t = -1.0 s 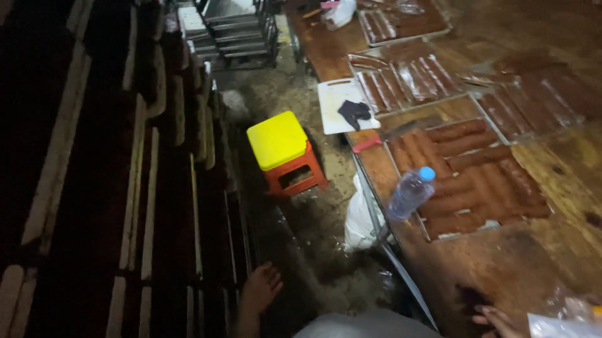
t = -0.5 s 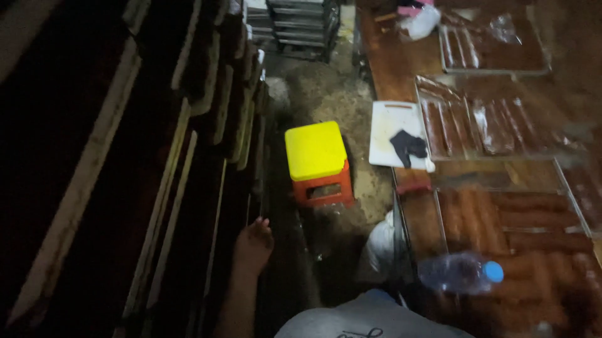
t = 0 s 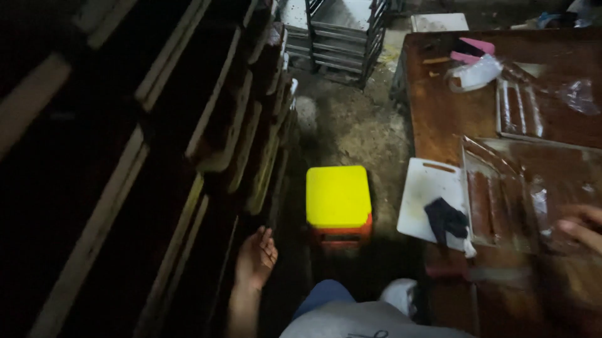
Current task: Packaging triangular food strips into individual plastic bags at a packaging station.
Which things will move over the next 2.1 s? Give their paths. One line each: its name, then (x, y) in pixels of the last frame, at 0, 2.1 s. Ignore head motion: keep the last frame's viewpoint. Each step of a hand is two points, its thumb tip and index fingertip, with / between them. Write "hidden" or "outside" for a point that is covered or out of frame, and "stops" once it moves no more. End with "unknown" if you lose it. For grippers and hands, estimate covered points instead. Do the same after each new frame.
left hand: (260, 228)/(265, 223) (310, 179)/(317, 173)
right hand: (545, 211)/(542, 196) (385, 184)/(379, 173)

